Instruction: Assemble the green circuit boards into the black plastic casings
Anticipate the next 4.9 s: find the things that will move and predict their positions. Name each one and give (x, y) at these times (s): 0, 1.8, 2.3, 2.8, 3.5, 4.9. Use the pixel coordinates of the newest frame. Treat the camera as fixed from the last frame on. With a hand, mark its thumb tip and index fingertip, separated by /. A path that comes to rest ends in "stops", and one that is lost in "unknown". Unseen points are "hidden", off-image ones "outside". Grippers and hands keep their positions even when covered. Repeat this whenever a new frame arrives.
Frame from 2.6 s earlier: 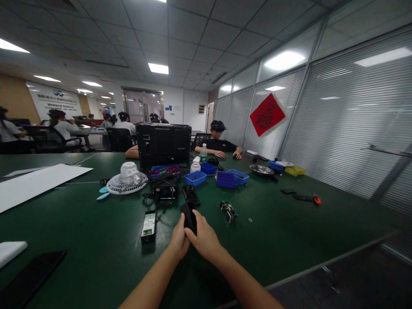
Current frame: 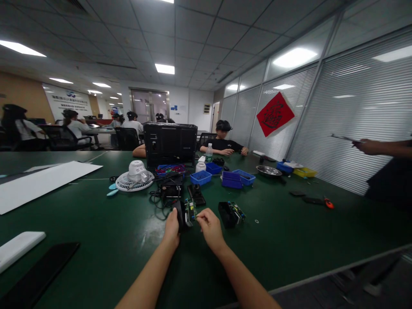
black plastic casing: (226, 215) (226, 215) (257, 209) (259, 207) stops
black plastic casing: (180, 215) (210, 211) (233, 205) (238, 210) (231, 206) (220, 217)
green circuit board: (190, 212) (220, 210) (242, 205) (249, 209) (248, 209) (244, 208)
green circuit board: (236, 212) (236, 212) (261, 205) (263, 202) stops
right hand: (200, 218)/(198, 221) (207, 219)/(211, 215) (233, 211)/(236, 208) (254, 217)/(256, 219) (236, 218)/(236, 217) (245, 210)/(253, 210)

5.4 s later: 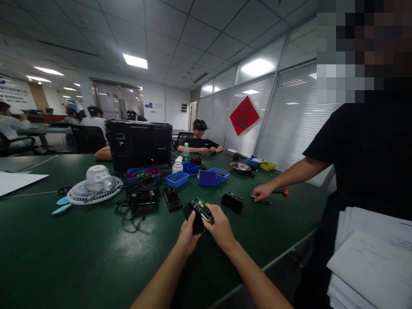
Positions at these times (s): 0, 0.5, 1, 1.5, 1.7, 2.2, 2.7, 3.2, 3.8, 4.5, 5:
black plastic casing: (194, 220) (191, 217) (190, 215) (189, 217) (189, 217) (190, 216) (191, 217) (192, 218) (192, 219) (191, 217) (185, 215)
green circuit board: (203, 210) (197, 210) (196, 214) (189, 214) (190, 214) (192, 213) (193, 214) (196, 215) (198, 213) (193, 214) (189, 211)
left hand: (194, 212)/(198, 212) (195, 212)/(197, 210) (194, 211)/(194, 208) (183, 210)/(189, 211) (183, 210)/(188, 211) (185, 210)/(192, 212) (186, 211)/(193, 214) (190, 210)/(196, 213) (192, 210)/(196, 212) (186, 209)/(193, 213) (178, 210)/(184, 210)
right hand: (206, 218)/(205, 205) (202, 220)/(198, 206) (202, 216)/(200, 208) (206, 210)/(204, 214) (209, 211)/(208, 216) (207, 215)/(205, 219) (199, 224)/(196, 223) (200, 222)/(198, 224) (203, 220)/(200, 221) (198, 223)/(195, 224) (192, 220)/(195, 217)

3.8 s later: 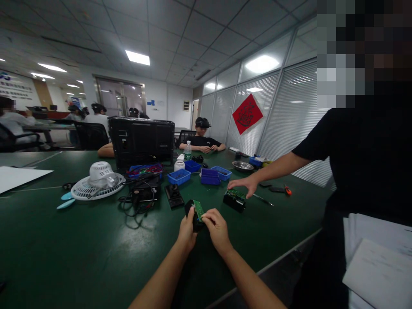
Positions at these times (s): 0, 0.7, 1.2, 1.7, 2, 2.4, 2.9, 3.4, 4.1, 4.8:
black plastic casing: (193, 216) (192, 214) (186, 212) (192, 213) (188, 216) (174, 224) (158, 232) (158, 233) (153, 224) (147, 228)
green circuit board: (199, 211) (194, 212) (191, 209) (197, 212) (192, 215) (174, 221) (159, 227) (159, 227) (153, 220) (146, 224)
left hand: (193, 208)/(198, 210) (187, 207)/(195, 211) (179, 207)/(186, 207) (185, 207)/(191, 208) (176, 208)/(175, 204) (158, 207)/(155, 203) (122, 219)/(119, 217) (121, 228)/(119, 225) (137, 223)/(137, 222) (141, 215)/(149, 220)
right hand: (205, 217)/(201, 219) (199, 221)/(196, 222) (193, 218)/(196, 214) (190, 222)/(194, 214) (189, 224)/(193, 218) (173, 233)/(177, 218) (148, 251)/(169, 218) (158, 255)/(175, 222) (152, 235)/(164, 211) (154, 236)/(150, 233)

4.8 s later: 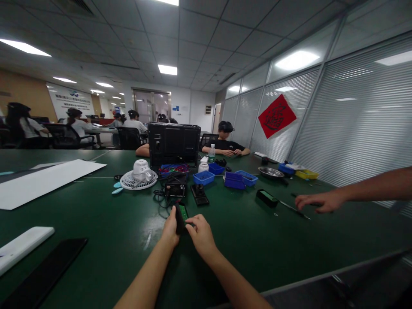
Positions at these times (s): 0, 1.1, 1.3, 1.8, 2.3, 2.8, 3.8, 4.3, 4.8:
black plastic casing: (181, 219) (182, 218) (182, 218) (190, 222) (227, 226) (236, 217) (244, 216) stops
green circuit board: (183, 214) (199, 214) (209, 215) (233, 206) (261, 204) stops
right hand: (189, 225)/(185, 223) (200, 213)/(201, 217) (211, 212)/(210, 217) (231, 210)/(233, 212) (227, 232)/(229, 221) (235, 226)/(239, 214) (253, 241)/(256, 253) (254, 241)/(258, 254) (256, 236)/(259, 248)

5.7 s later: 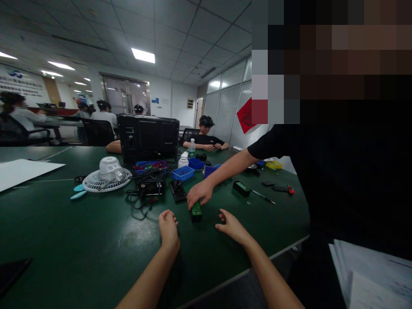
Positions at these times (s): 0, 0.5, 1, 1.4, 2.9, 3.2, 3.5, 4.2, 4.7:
right hand: (216, 226)/(218, 209) (211, 229)/(212, 220) (223, 227)/(221, 226) (225, 227)/(223, 228) stops

